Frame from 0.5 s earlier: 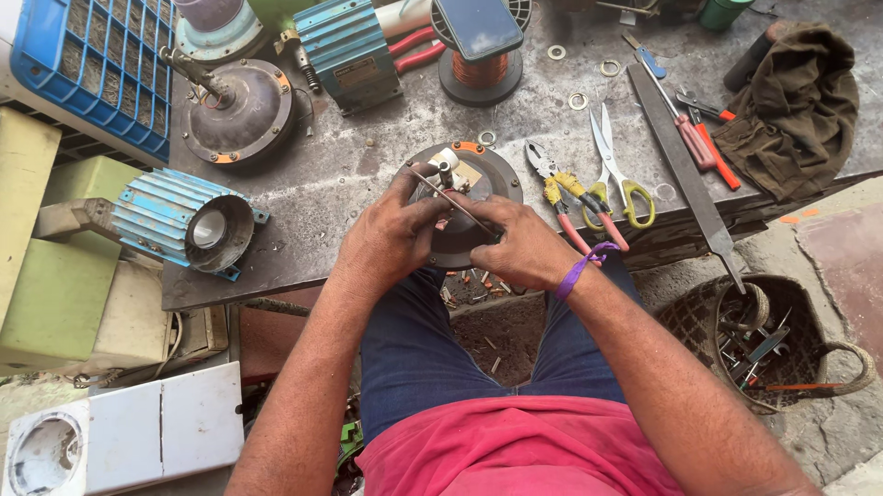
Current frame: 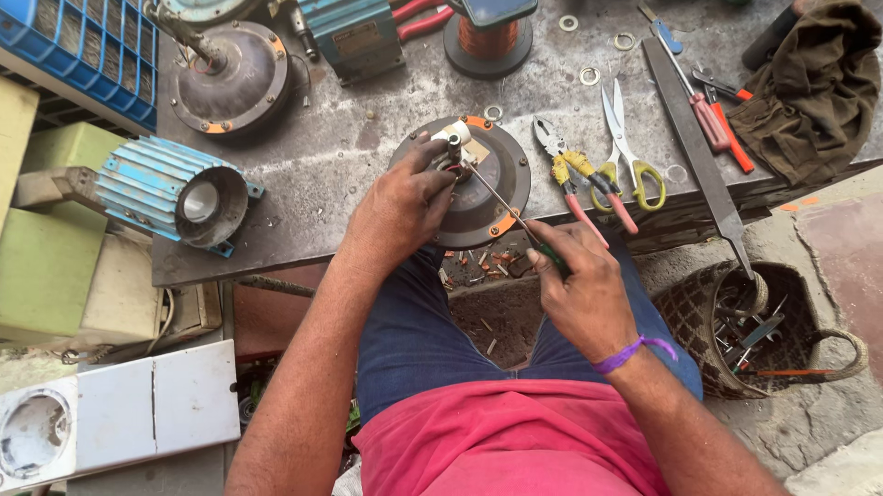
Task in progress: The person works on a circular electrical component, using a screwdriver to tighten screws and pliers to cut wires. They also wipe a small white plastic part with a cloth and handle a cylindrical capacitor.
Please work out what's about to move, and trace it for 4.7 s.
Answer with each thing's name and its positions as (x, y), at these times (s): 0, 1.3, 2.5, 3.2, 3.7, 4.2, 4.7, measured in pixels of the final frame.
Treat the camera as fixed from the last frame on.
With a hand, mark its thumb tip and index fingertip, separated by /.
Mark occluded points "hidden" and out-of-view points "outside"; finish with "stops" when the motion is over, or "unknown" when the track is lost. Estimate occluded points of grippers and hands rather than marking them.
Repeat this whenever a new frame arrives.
green-handled screwdriver: (517, 218) (514, 184) (529, 228) (528, 222) (522, 221) stops
left hand: (451, 193)/(454, 183) (454, 200)/(459, 179) (461, 178)/(451, 178) (459, 166)/(455, 165) (460, 169)/(457, 165) (463, 169)/(458, 162) (456, 183)/(455, 158)
right hand: (534, 258)/(533, 222) (497, 183)/(503, 174) (540, 254)/(547, 238) (541, 241)/(548, 242) (536, 244)/(543, 231) (530, 251)/(538, 239) (537, 252)/(537, 234)

